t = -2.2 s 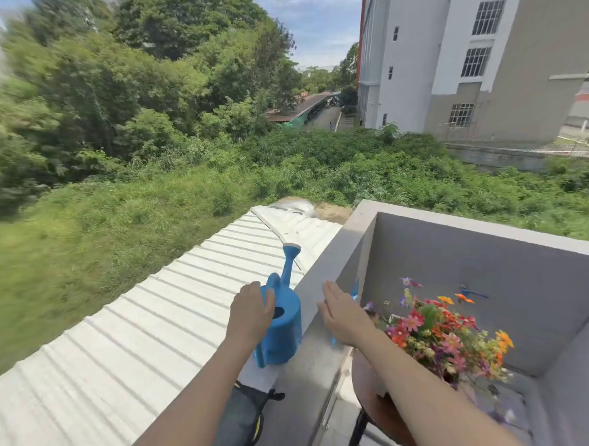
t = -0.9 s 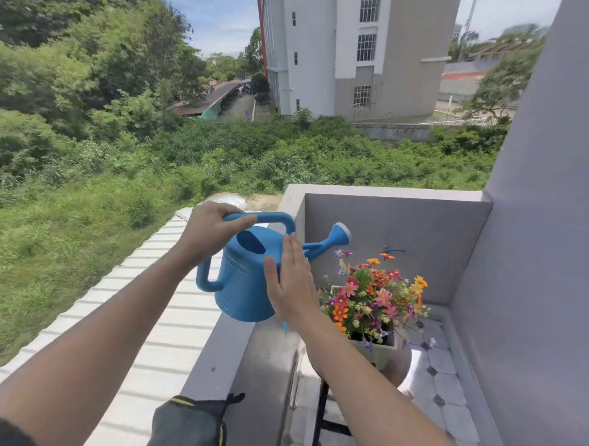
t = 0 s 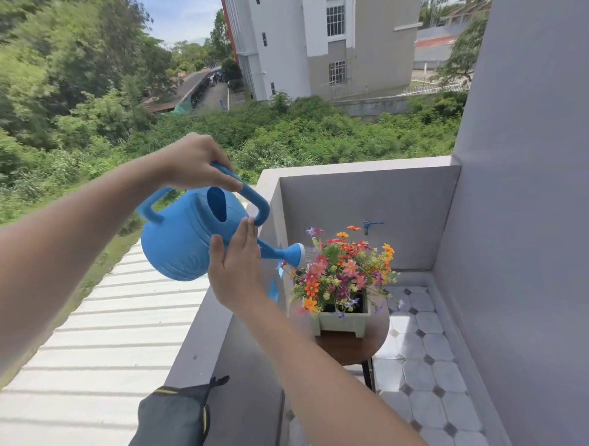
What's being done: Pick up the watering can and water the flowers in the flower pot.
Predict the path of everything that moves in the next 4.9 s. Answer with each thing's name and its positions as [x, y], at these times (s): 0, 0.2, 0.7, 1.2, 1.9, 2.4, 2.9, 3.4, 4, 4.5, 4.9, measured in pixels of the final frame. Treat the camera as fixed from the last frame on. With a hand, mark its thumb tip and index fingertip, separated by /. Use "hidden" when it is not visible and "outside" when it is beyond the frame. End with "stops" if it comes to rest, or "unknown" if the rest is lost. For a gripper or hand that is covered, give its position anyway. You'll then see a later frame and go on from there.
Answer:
blue watering can: [195, 232] [179, 244] [188, 243] [180, 256] [170, 251] [183, 231] [206, 212] [203, 216] [164, 212] [147, 211] [166, 217]
left hand: [242, 186]/[231, 189] [232, 196]/[219, 201] [240, 190]/[227, 194] [243, 203]/[229, 208] [240, 194]/[224, 197] [250, 183]/[231, 186] [261, 163]/[245, 168] [258, 168]/[241, 171] [221, 161]/[206, 165] [206, 161]/[189, 166] [221, 158]/[204, 166]
right hand: [215, 236]/[246, 219] [200, 248]/[235, 229] [209, 244]/[245, 224] [205, 256]/[243, 237] [201, 245]/[237, 228] [212, 230]/[244, 216] [234, 209]/[258, 198] [230, 210]/[257, 201] [196, 201]/[220, 195] [184, 203]/[207, 197] [200, 203]/[224, 193]

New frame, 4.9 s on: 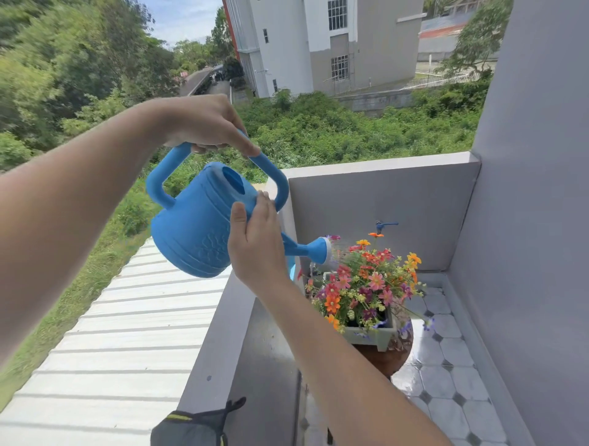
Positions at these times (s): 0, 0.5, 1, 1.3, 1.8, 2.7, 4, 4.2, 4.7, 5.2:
blue watering can: [204, 219] [192, 258] [199, 249] [227, 257] [210, 229] [186, 263] [247, 287] [250, 291] [214, 303] [217, 311]
left hand: [259, 153]/[240, 162] [267, 189]/[246, 196] [277, 180]/[255, 189] [309, 185]/[287, 193] [281, 157]/[255, 165] [248, 189]/[228, 199] [232, 213]/[232, 222] [208, 235]/[208, 247] [188, 287]/[194, 306] [202, 298]/[207, 309]
right hand: [238, 203]/[258, 191] [238, 243]/[258, 227] [252, 238]/[269, 220] [284, 239]/[295, 223] [264, 213]/[275, 202] [233, 239]/[237, 238] [253, 256]/[270, 226] [244, 255]/[259, 228] [217, 281]/[227, 261] [227, 292]/[233, 272]

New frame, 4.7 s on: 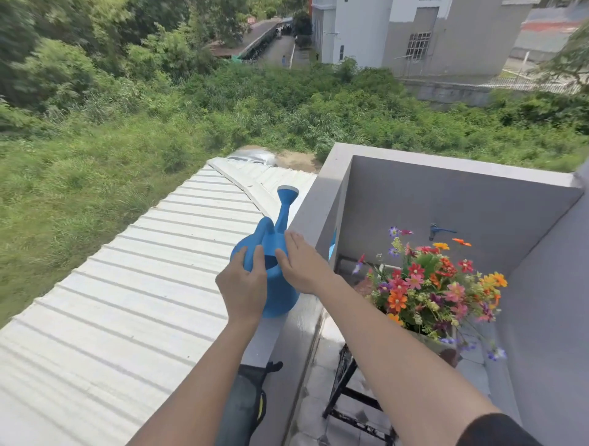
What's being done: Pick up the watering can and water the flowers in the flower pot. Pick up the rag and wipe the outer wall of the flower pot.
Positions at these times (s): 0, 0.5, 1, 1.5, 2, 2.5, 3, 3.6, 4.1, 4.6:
dark gray and yellow rag: [239, 405] [239, 405] [239, 405] [226, 425] [356, 378] [395, 378] [385, 317] [396, 280] [420, 286] [401, 314]
white flower pot with colorful flowers: [433, 302] [433, 302] [433, 302] [433, 302] [433, 302] [433, 302] [437, 289] [442, 272] [447, 274] [443, 271]
left hand: [254, 248]/[255, 269] [264, 263]/[265, 275] [200, 375]/[193, 390] [219, 368]/[215, 381] [345, 343]/[337, 366] [366, 349]/[357, 337] [378, 303]/[370, 297] [397, 275]/[390, 284] [421, 282]/[412, 265] [390, 312]/[418, 302]
right hand: [278, 249]/[288, 231] [283, 262]/[291, 244] [259, 372]/[277, 358] [244, 378]/[251, 371] [369, 349]/[368, 368] [433, 369]/[445, 355] [452, 346]/[454, 341] [449, 287]/[447, 280] [451, 284]/[458, 293] [449, 278]/[452, 290]

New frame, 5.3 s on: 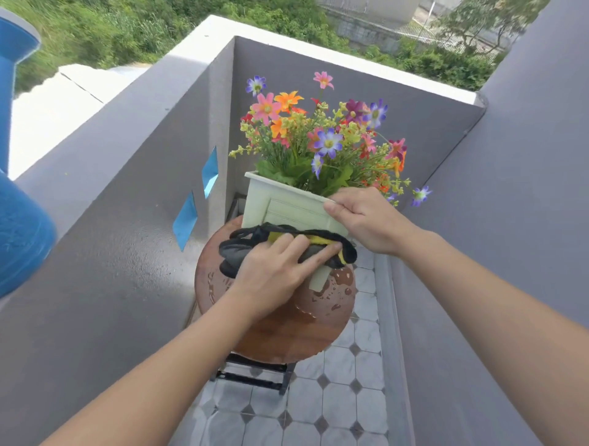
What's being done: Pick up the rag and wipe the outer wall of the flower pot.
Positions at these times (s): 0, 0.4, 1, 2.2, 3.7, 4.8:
dark gray and yellow rag: [281, 246] [277, 237] [234, 207] [251, 212] [326, 200] [283, 205]
white flower pot with colorful flowers: [311, 189] [312, 189] [312, 187] [318, 188] [372, 199] [358, 212]
left hand: [301, 255]/[333, 243] [301, 247]/[329, 232] [240, 195]/[228, 179] [263, 200]/[269, 207] [327, 207]/[347, 195] [300, 204]/[288, 189]
right hand: [325, 199]/[339, 218] [325, 200]/[344, 220] [328, 197]/[350, 217] [335, 201]/[356, 219] [377, 231]/[380, 213] [384, 226]/[384, 249]

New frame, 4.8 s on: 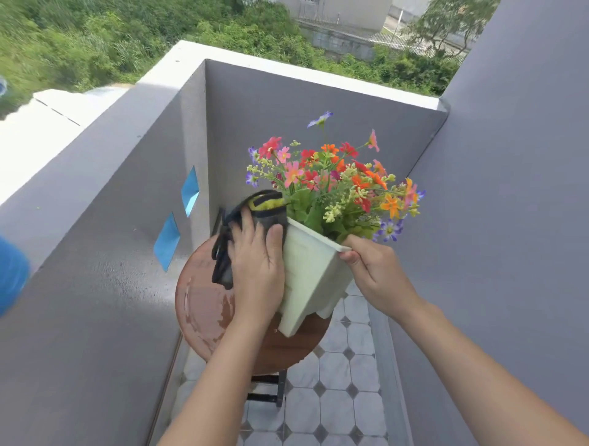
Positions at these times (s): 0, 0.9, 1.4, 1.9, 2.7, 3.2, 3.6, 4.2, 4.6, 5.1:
dark gray and yellow rag: [253, 225] [276, 240] [270, 227] [259, 266] [236, 224] [266, 246] [267, 244] [267, 241] [263, 239] [293, 237]
white flower pot with colorful flowers: [320, 230] [310, 230] [313, 226] [293, 226] [302, 231] [316, 236] [312, 233] [315, 229] [317, 226] [326, 225]
left hand: [269, 224]/[259, 209] [304, 258]/[304, 230] [286, 239]/[285, 214] [283, 280]/[281, 251] [245, 218]/[256, 204] [277, 245]/[276, 227] [278, 243]/[282, 227] [278, 239]/[281, 228] [263, 225]/[281, 226] [296, 238]/[305, 244]
right hand: [347, 241]/[352, 262] [341, 241]/[348, 260] [344, 237]/[354, 256] [329, 227]/[338, 246] [348, 234]/[353, 253] [368, 253]/[355, 239] [359, 296]/[356, 263] [298, 259]/[312, 245] [304, 235]/[318, 247] [348, 225]/[349, 250]

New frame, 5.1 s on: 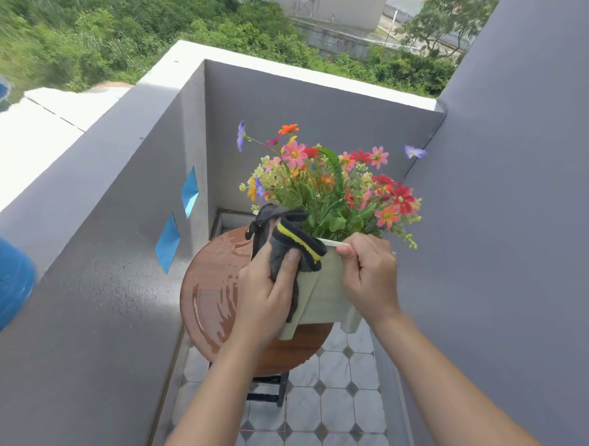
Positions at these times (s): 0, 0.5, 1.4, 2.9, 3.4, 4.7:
dark gray and yellow rag: [288, 246] [288, 234] [266, 258] [225, 261] [217, 134] [230, 243]
white flower pot with colorful flowers: [324, 232] [333, 227] [310, 231] [394, 83] [395, 84] [316, 226]
left hand: [291, 248]/[301, 253] [296, 239]/[294, 246] [271, 268]/[284, 264] [231, 151]/[261, 177] [240, 65]/[276, 117] [274, 228]/[260, 235]
right hand: [348, 233]/[349, 258] [370, 229]/[366, 260] [344, 229]/[344, 258] [536, 93]/[430, 180] [473, 87]/[413, 166] [333, 251]/[329, 269]

